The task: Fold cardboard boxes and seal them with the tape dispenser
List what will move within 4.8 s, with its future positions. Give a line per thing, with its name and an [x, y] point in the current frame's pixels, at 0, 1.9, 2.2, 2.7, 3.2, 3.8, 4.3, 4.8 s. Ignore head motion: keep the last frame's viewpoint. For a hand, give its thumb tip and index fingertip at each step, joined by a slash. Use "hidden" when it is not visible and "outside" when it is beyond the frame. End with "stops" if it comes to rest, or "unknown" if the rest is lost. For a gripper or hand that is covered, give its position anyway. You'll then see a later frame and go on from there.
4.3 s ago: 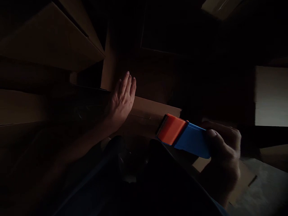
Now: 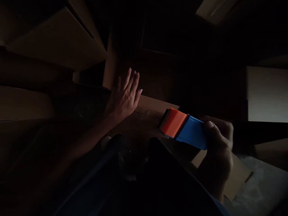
orange and blue tape dispenser: [185, 129] [184, 129] [181, 130] [157, 126] [160, 124] [158, 124] [156, 126] [163, 126]
small brown cardboard box: [140, 114] [137, 115] [135, 116] [120, 117] [121, 116] [119, 115] stops
left hand: [141, 90]/[142, 72] [149, 101]/[150, 95] [148, 102]/[148, 101] [130, 101]/[132, 100] [133, 96]/[138, 93] [131, 94]/[135, 89] stops
right hand: [200, 121]/[192, 124] [201, 121]/[195, 122] [196, 121]/[193, 126] [168, 115]/[170, 123] [170, 112]/[170, 123] [168, 111]/[169, 125] [168, 113]/[167, 122] [173, 113]/[173, 124]

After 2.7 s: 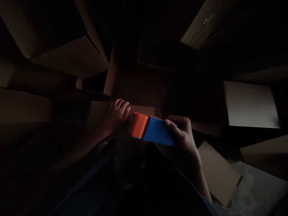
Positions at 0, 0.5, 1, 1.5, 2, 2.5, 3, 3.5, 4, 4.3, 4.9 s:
orange and blue tape dispenser: [153, 129] [156, 127] [154, 127] [152, 128] [158, 129] [164, 129] [198, 133] [194, 135] [194, 134] [193, 135] [190, 134]
left hand: [129, 107]/[131, 106] [132, 102]/[137, 99] [130, 100]/[133, 96] [131, 101]/[133, 99] [130, 100]/[132, 98] [131, 100]/[132, 97] [131, 100]/[132, 97] [129, 95]/[136, 88] [136, 102]/[134, 92] [133, 97]/[134, 85] [145, 107]/[144, 92]
right hand: [162, 118]/[164, 126] [164, 116]/[164, 126] [162, 115]/[164, 128] [162, 117]/[162, 126] [166, 117]/[167, 128] [167, 119]/[169, 129] [211, 118]/[208, 122] [203, 123]/[205, 125] [204, 122]/[202, 125] [205, 125]/[203, 126] [201, 123]/[199, 125]

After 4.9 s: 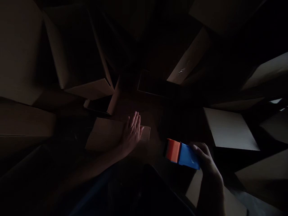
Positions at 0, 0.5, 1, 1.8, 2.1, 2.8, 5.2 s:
orange and blue tape dispenser: [183, 154] [181, 154] [179, 155] [178, 155] [178, 154] [176, 156] hidden
left hand: [143, 126]/[142, 113] [146, 126]/[150, 116] [151, 129]/[150, 116] [153, 129]/[152, 117] [153, 130]/[151, 118] [148, 133]/[149, 122] [151, 133]/[153, 127]
right hand: [189, 143]/[189, 145] [187, 143]/[187, 145] [187, 144]/[187, 146] [185, 143]/[186, 146] [184, 143]/[185, 146] [182, 146]/[182, 147] unknown

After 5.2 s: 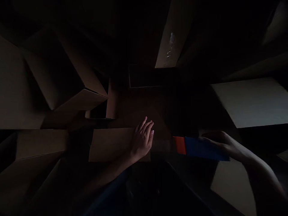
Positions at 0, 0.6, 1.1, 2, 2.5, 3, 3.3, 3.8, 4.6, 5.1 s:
orange and blue tape dispenser: hidden hidden [195, 146] [183, 144] [171, 143] [165, 143] [166, 145] [166, 149] [163, 148] [160, 123]

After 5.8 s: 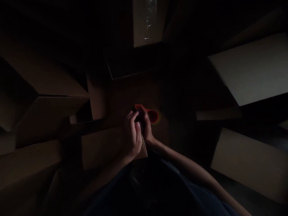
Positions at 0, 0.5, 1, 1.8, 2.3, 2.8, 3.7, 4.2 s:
small brown cardboard box: [114, 146] [114, 147] [114, 149] [115, 150] [113, 149] [113, 149] [114, 149] [109, 153]
left hand: [137, 123]/[138, 113] [140, 124]/[141, 114] [137, 124]/[139, 115] [138, 124]/[140, 116] [138, 125]/[140, 117] [139, 125]/[141, 118] [140, 125]/[142, 117] [124, 123]/[128, 121]
right hand: [145, 116]/[139, 106] [143, 121]/[139, 115] [155, 112]/[155, 106] [144, 112]/[143, 106] [144, 117]/[144, 112] [144, 123]/[144, 115] [147, 124]/[151, 115] [154, 113]/[159, 100]

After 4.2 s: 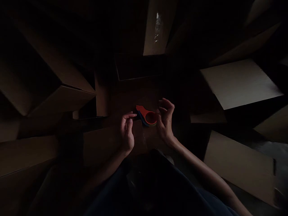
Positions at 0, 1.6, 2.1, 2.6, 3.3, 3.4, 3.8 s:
small brown cardboard box: [115, 144] [127, 146] [123, 144] [132, 135] stops
left hand: [131, 117]/[134, 116] [97, 124]/[95, 115] [92, 125]/[102, 122] [103, 119]/[106, 116] [126, 120]/[126, 115] [126, 121]/[125, 114] [122, 124]/[123, 114]
right hand: [158, 110]/[163, 99] [131, 124]/[131, 125] [150, 120]/[144, 116] [156, 114]/[154, 107] [129, 121]/[129, 118] [129, 122]/[129, 120] [129, 122]/[130, 121]

